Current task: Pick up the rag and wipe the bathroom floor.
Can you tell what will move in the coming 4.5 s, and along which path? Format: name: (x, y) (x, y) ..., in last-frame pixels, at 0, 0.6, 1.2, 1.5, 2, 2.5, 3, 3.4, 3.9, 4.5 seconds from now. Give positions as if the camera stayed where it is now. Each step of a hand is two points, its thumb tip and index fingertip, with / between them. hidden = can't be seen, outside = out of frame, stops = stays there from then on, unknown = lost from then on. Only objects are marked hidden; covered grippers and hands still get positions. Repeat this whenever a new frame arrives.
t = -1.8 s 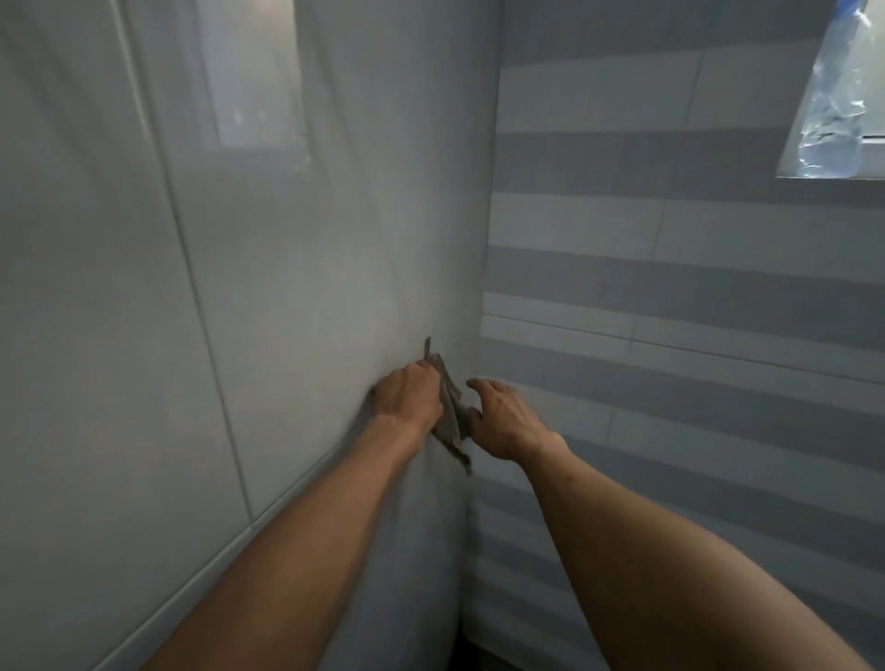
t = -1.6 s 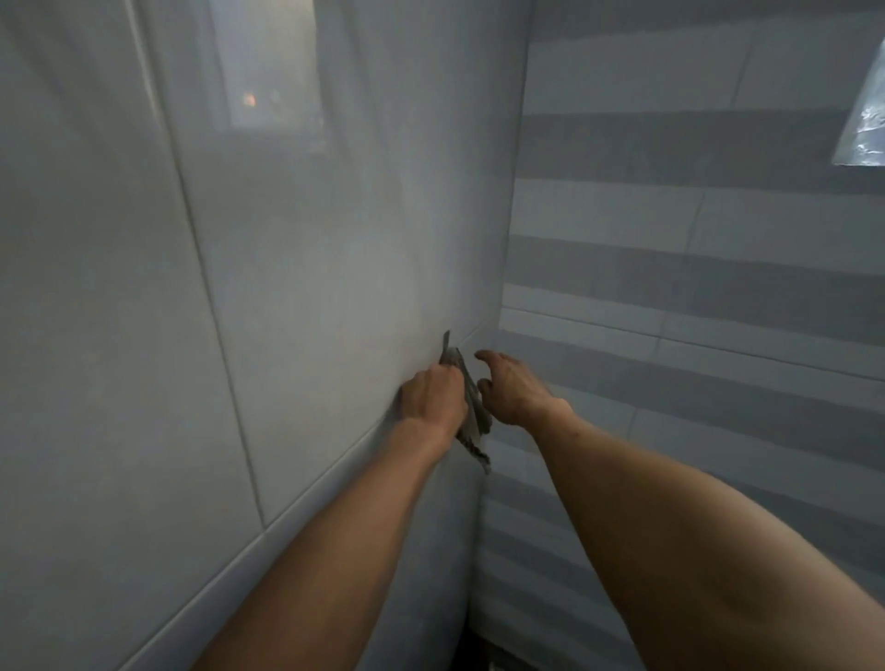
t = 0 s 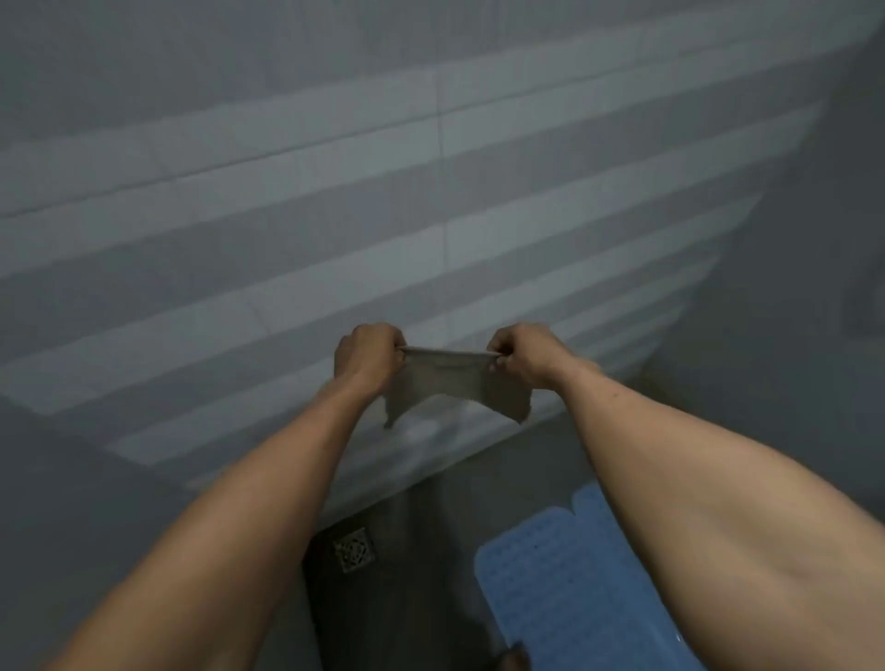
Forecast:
grey-brown rag: (451, 376) (473, 470) (476, 513) (480, 515) (479, 504) (492, 497) (530, 475) (570, 452) (593, 437) (594, 435)
left hand: (398, 352)/(406, 354) (447, 455)/(446, 454) (464, 479)/(464, 478) (469, 488)/(476, 484) (471, 498)/(479, 482) (484, 490)/(491, 473) (523, 468)/(529, 453) (563, 448)/(567, 434) (585, 432)/(590, 420) (585, 433)/(591, 420)
right hand: (497, 370)/(491, 364) (489, 477)/(493, 482) (494, 512)/(497, 510) (500, 505)/(506, 500) (481, 512)/(499, 505) (492, 504)/(511, 498) (534, 482)/(552, 477) (574, 458)/(591, 453) (596, 442)/(614, 438) (597, 441)/(614, 439)

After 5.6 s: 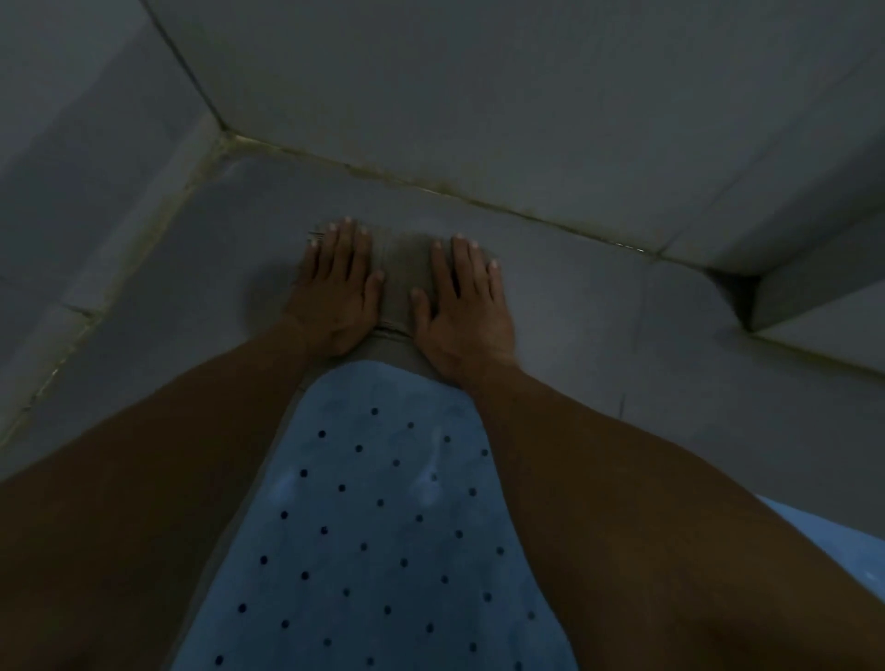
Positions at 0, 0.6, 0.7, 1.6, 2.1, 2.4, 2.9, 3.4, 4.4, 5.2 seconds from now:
grey-brown rag: (398, 281) (662, 368) (710, 390) outside outside outside outside outside outside outside
left hand: (378, 274)/(361, 230) (638, 366)/(601, 319) (689, 392)/(647, 339) outside outside outside outside outside outside outside
right hand: (420, 288)/(443, 244) (693, 389)/(708, 339) (743, 416)/(753, 363) outside outside outside outside outside outside outside

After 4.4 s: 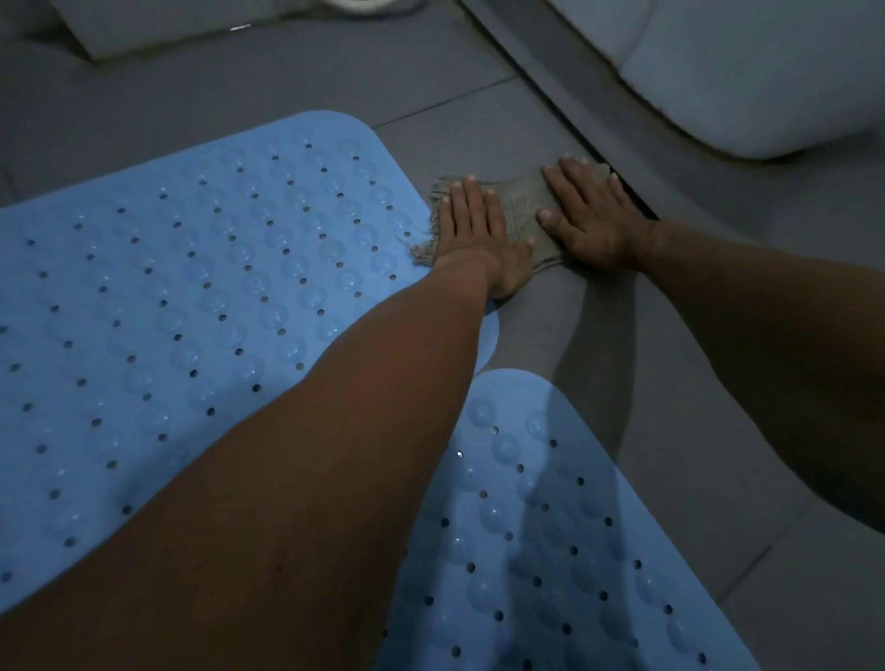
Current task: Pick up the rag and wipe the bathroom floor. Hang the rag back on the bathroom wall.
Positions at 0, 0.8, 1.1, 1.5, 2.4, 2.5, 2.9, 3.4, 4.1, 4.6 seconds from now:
grey-brown rag: (520, 214) (541, 240) (606, 308) (740, 460) outside outside outside outside hidden hidden
left hand: (527, 235)/(486, 187) (548, 263)/(501, 219) (617, 337)/(565, 284) (752, 495)/(701, 418) outside outside outside outside unknown
right hand: (545, 211)/(550, 169) (565, 241)/(568, 194) (636, 311)/(637, 257) (780, 474)/(782, 406) outside outside outside outside unknown

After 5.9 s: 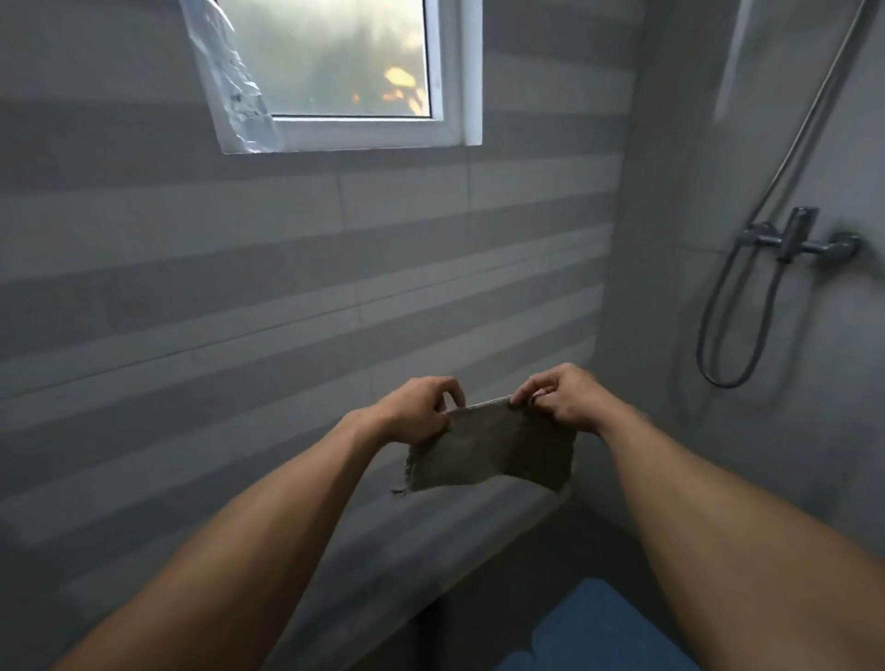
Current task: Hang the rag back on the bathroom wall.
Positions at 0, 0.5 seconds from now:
grey-brown rag: (487, 443) (303, 426)
left hand: (448, 415)/(463, 404) (240, 404)/(268, 401)
right hand: (538, 402)/(517, 407) (350, 368)/(318, 375)

